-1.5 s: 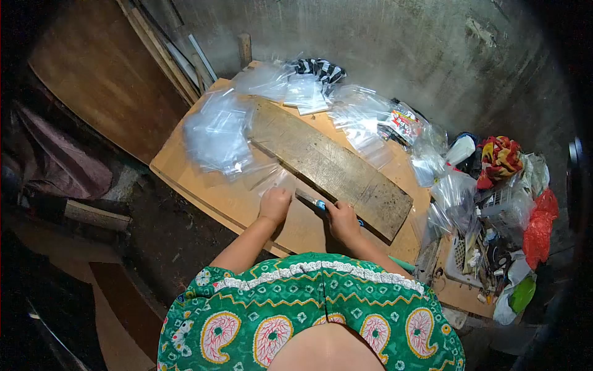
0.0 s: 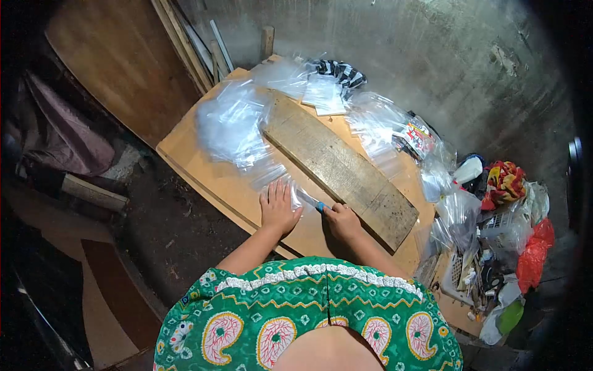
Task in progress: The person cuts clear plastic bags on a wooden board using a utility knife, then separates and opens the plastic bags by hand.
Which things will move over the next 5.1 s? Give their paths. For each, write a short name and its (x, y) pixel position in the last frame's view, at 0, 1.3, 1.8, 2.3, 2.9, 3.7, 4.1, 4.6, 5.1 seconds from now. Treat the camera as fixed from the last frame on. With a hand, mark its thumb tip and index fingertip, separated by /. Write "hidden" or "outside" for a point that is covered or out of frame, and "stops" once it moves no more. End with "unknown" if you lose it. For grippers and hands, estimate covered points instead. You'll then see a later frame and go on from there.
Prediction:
blue-handled knife: (320, 207) (314, 203) (303, 182) (369, 183) (379, 193) (377, 193) (377, 193) (362, 199) (346, 205)
clear plastic bag: (278, 188) (281, 199) (289, 212) (244, 110) hidden hidden hidden hidden hidden
clear plastic bag: hidden hidden hidden (386, 146) (388, 145) (306, 103) (276, 169) (276, 174) (283, 177)
left hand: (300, 206)/(285, 184) (305, 223)/(281, 190) (304, 247)/(292, 213) (225, 112)/(226, 107) (373, 152)/(382, 147) (306, 87)/(299, 93) (269, 172)/(263, 164) (278, 195)/(282, 187) (291, 197)/(288, 196)
right hand: (329, 216)/(325, 210) (323, 212)/(320, 206) (310, 191)/(309, 186) (377, 194)/(374, 185) (383, 203)/(385, 196) stops

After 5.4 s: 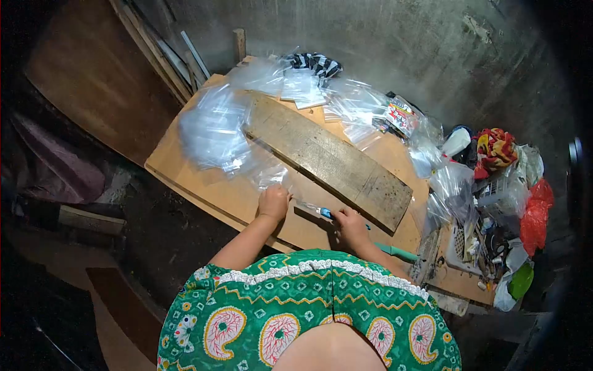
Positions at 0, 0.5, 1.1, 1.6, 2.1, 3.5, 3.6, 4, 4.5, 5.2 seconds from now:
blue-handled knife: (325, 213) (327, 208) (321, 207) (321, 202) (306, 186) (291, 173) (290, 170) (355, 169) (374, 187) (355, 169)
clear plastic bag: (270, 176) (272, 177) (268, 173) (269, 177) (280, 193) (277, 202) (281, 207) (232, 99) hidden hidden
clear plastic bag: (362, 136) (362, 136) (362, 136) (362, 136) (362, 136) (362, 136) (362, 136) (362, 136) (366, 140) (316, 93)
left hand: (289, 195)/(283, 196) (292, 199)/(291, 201) (296, 196)/(285, 178) (300, 201)/(280, 177) (314, 231)/(296, 204) (287, 234)/(286, 209) (277, 229)/(280, 217) (218, 98)/(217, 88) (391, 166)/(388, 154) (322, 69)/(322, 65)
right hand: (336, 223)/(333, 214) (335, 218)/(335, 212) (330, 217)/(330, 212) (327, 212)/(327, 208) (314, 195)/(312, 192) (295, 181)/(296, 178) (301, 181)/(298, 176) (362, 178)/(360, 171) (360, 189)/(358, 180) (360, 181)/(359, 173)

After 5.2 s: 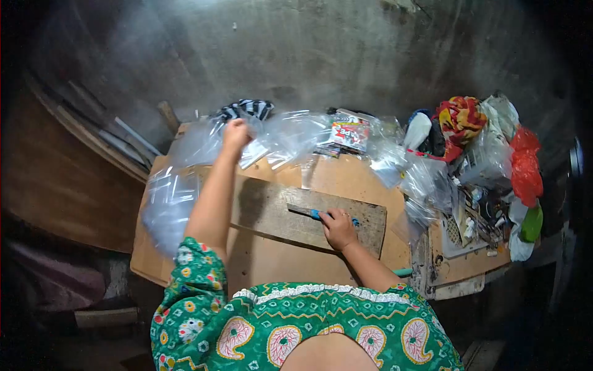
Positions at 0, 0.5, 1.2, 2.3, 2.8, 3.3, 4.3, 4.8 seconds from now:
blue-handled knife: (316, 214) (308, 221) (289, 259) (279, 247) (277, 246) (281, 259) (262, 229) (303, 217)
clear plastic bag: (252, 148) (192, 223) (235, 244) (244, 247) (249, 256) (258, 263) (249, 271) (171, 188)
left hand: (246, 125)/(245, 119) (203, 213)/(202, 210) (260, 256)/(256, 259) (277, 265)/(249, 245) (287, 282)/(281, 279) (261, 266)/(237, 247) (233, 281)/(234, 273) (210, 175)/(208, 164)
right hand: (325, 223)/(321, 216) (318, 228)/(314, 220) (301, 263)/(296, 259) (289, 253)/(287, 250) (286, 253)/(284, 249) (291, 264)/(288, 260) (275, 237)/(270, 232) (313, 224)/(310, 218)

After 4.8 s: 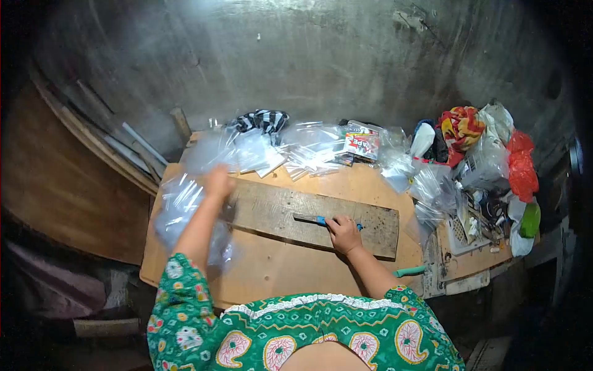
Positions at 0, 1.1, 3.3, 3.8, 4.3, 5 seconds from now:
clear plastic bag: hidden (243, 175) (242, 257) (242, 257) (242, 257) (246, 253)
left hand: (230, 181)/(227, 170) (226, 183)/(225, 184) unknown

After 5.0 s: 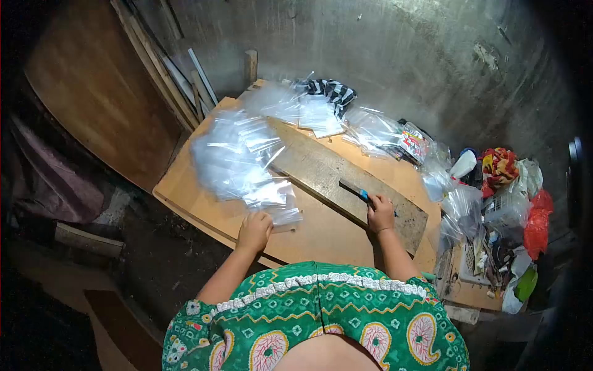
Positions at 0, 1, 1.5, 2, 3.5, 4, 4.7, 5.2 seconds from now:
blue-handled knife: (363, 195) (365, 195) (364, 195) (365, 195) (339, 239) (335, 234) (320, 215) (328, 226)
clear plastic bag: (277, 207) (273, 194) (269, 190) (216, 123) (291, 212) (292, 211) (290, 220) (302, 233)
left hand: (272, 225)/(268, 219) (265, 201)/(262, 199) (274, 204)/(273, 202) (208, 115)/(202, 116) (317, 236)/(311, 230) (313, 236)/(294, 203) (329, 255)/(315, 231) (314, 248)/(291, 216)
right hand: (371, 204)/(370, 196) (370, 203)/(370, 196) (371, 203)/(370, 196) (371, 203)/(370, 196) (346, 250)/(346, 245) (342, 243)/(343, 240) (330, 223)/(329, 219) (337, 234)/(335, 229)

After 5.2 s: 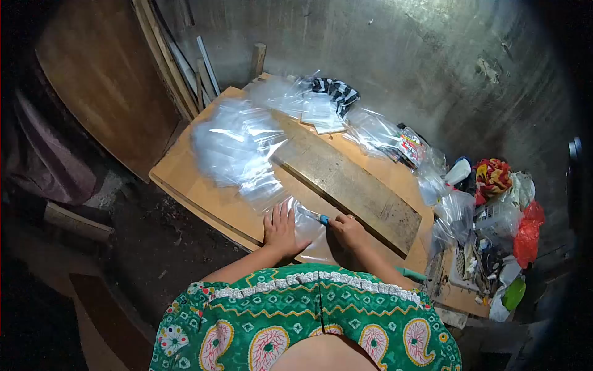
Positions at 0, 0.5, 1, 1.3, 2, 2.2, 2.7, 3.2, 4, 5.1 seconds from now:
blue-handled knife: (324, 220) (308, 205) (305, 204) (297, 194) (368, 182) (385, 169) (365, 154) (343, 143) (325, 224) (323, 223)
clear plastic bag: (298, 225) (287, 223) (287, 222) (290, 227) (257, 123) hidden hidden hidden hidden hidden
clear plastic bag: hidden hidden hidden hidden hidden (373, 145) (347, 156) (308, 158) (269, 188) (275, 199)
left hand: (309, 240)/(289, 208) (312, 250)/(299, 222) (299, 240)/(282, 209) (296, 244)/(291, 223) (279, 136)/(277, 114) (302, 190)/(306, 170) (329, 196)/(338, 171) (295, 139)/(291, 132) (274, 209)/(274, 207) (305, 223)/(301, 219)
right hand: (333, 228)/(331, 223) (318, 213)/(315, 208) (316, 213)/(312, 208) (305, 204)/(303, 199) (371, 190)/(374, 181) (382, 176)/(388, 171) (364, 163)/(364, 160) (335, 159)/(331, 157) (326, 235)/(329, 222) (330, 234)/(331, 228)

